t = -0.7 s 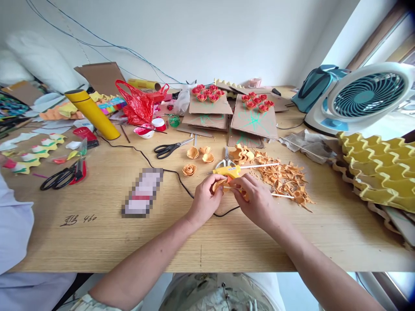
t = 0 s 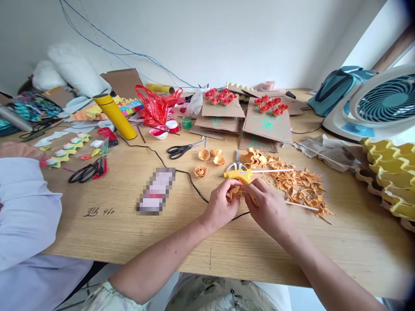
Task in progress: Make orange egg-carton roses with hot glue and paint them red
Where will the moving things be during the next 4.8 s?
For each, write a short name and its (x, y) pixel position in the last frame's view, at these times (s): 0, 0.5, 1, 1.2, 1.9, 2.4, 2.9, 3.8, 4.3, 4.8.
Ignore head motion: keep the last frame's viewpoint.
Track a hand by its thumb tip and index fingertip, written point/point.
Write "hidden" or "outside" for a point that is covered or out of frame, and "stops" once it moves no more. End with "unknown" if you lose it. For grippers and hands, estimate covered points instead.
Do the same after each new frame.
thin wooden stick: (297, 205) (299, 203) (302, 200) (300, 200) (300, 197) (301, 197) (303, 196) (296, 195) stops

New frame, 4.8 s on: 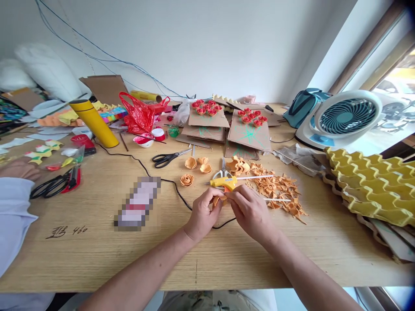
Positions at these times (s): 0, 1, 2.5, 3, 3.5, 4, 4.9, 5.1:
thin wooden stick: (274, 200) (276, 201) (278, 207) (278, 208) (278, 208) (280, 205) stops

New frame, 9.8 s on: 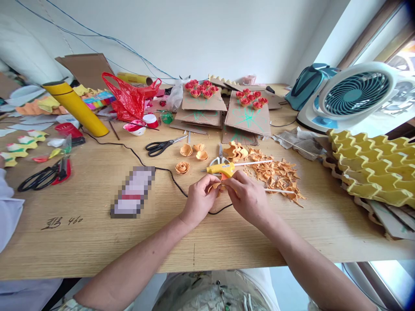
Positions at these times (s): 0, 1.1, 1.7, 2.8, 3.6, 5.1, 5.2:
left hand: (219, 187)/(222, 186) (222, 186)/(222, 185) (221, 187)/(222, 185) (221, 185)/(221, 185) (219, 183)/(225, 180) (228, 188)/(224, 177) (228, 187)/(223, 176)

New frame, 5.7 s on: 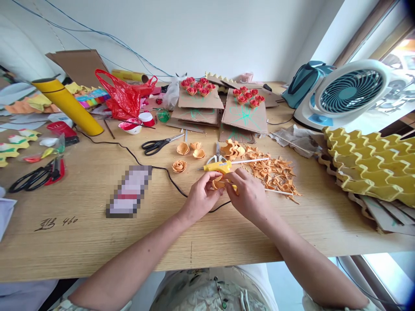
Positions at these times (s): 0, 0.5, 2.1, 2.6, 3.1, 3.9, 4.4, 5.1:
orange egg-carton petal cup: (219, 183) (215, 184) (185, 185) stops
thin wooden stick: (274, 191) (272, 191) (235, 187) (235, 209) (236, 273) (248, 177) (242, 182) (238, 176)
orange egg-carton petal cup: (183, 149) (183, 149) (183, 149) (183, 149) (183, 149) (184, 149) (184, 150) (201, 171)
left hand: (226, 190)/(223, 177) (220, 189)/(222, 178) (189, 191)/(186, 175) (174, 182)/(178, 178) (169, 177)/(174, 179) (184, 145)/(186, 139) (187, 154)/(189, 148) (206, 175)/(211, 162)
right hand: (228, 182)/(224, 182) (225, 183)/(220, 183) (226, 183)/(229, 194) unknown

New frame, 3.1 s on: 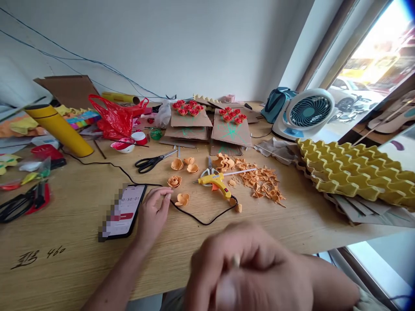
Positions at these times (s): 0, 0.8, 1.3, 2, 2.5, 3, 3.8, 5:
thin wooden stick: (236, 260) (240, 187) (235, 192) (231, 186) (224, 188) (234, 179) (228, 191) (226, 194)
orange egg-carton petal cup: (177, 164) (178, 165) (178, 165) (197, 184) (210, 197) (204, 193) (214, 198) (217, 204)
left hand: (167, 193)/(171, 194) (179, 161)/(180, 155) (182, 169)/(183, 163) (202, 188)/(206, 175) (216, 203)/(216, 185) (210, 199)/(207, 183) (222, 206)/(218, 186) (227, 214)/(224, 194)
right hand: (220, 276)/(202, 296) (238, 189)/(228, 189) (235, 193)/(225, 195) (222, 189)/(219, 190) (218, 193)/(226, 199) (231, 181)/(236, 186) (222, 193)/(227, 197) (220, 193)/(221, 197)

